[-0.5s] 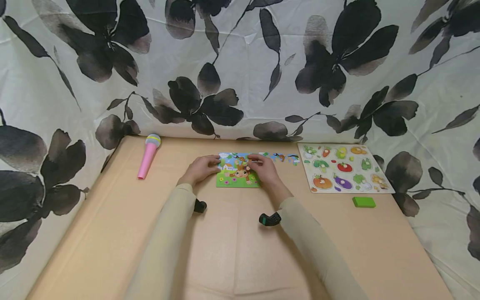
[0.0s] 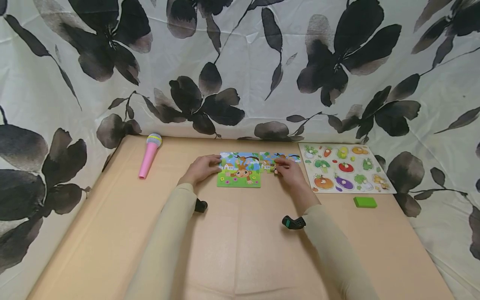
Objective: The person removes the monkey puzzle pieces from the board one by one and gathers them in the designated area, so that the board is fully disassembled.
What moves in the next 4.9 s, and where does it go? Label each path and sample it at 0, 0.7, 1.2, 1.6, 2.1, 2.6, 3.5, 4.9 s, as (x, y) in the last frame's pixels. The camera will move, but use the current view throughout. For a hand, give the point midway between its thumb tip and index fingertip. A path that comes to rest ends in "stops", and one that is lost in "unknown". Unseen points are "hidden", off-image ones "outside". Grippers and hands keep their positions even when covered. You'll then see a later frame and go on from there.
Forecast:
right hand: (274, 164) (280, 168) (279, 169) (280, 170) (279, 170) (272, 167) (247, 168) (245, 169)

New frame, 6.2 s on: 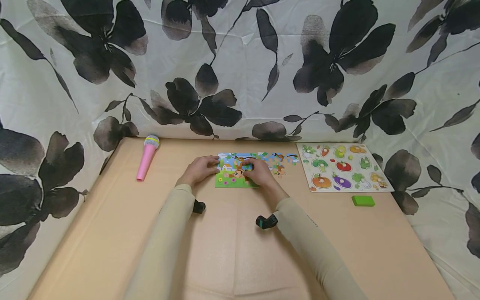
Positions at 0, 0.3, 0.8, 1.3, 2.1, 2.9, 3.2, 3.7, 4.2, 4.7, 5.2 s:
blue and green edge puzzle piece: (247, 167) (246, 168) (248, 167) (253, 167) (288, 168) (297, 169) stops
right hand: (241, 169) (240, 169) (242, 169) (246, 167) (282, 167) (294, 168) (295, 169) (295, 171) (295, 170) (273, 163) (239, 166)

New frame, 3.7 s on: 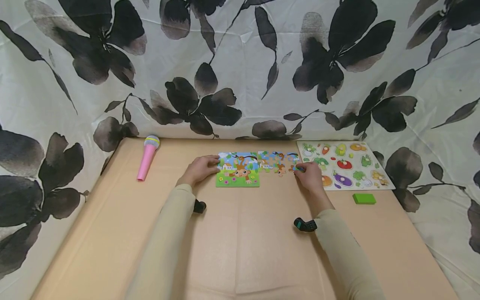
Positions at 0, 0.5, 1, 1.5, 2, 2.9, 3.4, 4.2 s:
right hand: (296, 169) (295, 169) (273, 162) (239, 165) (229, 169) (221, 178) stops

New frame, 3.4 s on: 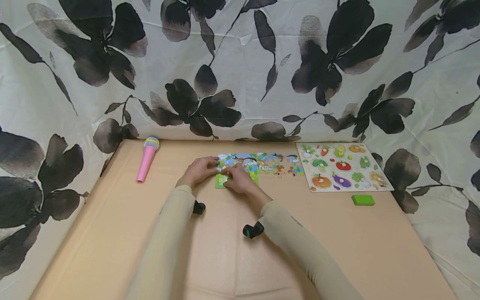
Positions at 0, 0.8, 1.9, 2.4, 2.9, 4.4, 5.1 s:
green corner puzzle piece with yellow flower: (222, 178) (223, 177) (256, 170) (269, 180) (265, 181) hidden hidden
right hand: (220, 179) (221, 182) (246, 169) (269, 179) (266, 181) (241, 172) (236, 178)

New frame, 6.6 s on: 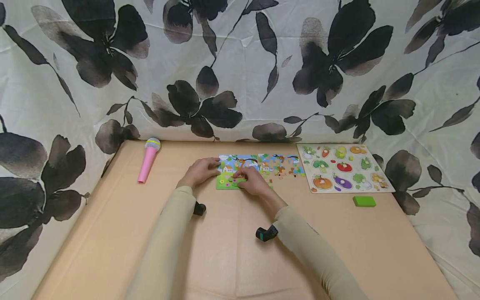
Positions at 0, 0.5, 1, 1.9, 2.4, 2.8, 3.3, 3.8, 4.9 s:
green edge puzzle piece with monkey body: (238, 179) (240, 177) (248, 172) (277, 179) (283, 184) stops
right hand: (234, 182) (236, 176) (242, 170) (278, 180) (285, 183) (283, 184) (282, 185) (282, 185) (249, 175)

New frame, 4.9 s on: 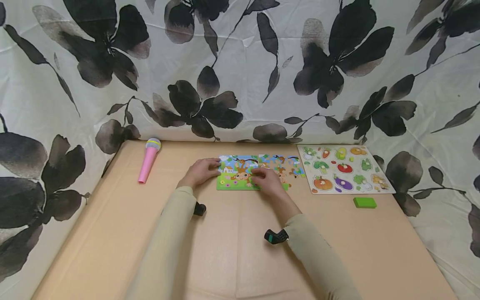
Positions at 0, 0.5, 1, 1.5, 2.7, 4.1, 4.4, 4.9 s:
green grassy corner puzzle piece: (252, 184) (252, 181) (252, 180) (252, 180) (252, 179) (300, 182) stops
right hand: (249, 175) (246, 181) (246, 182) (245, 181) (246, 182) (301, 182) stops

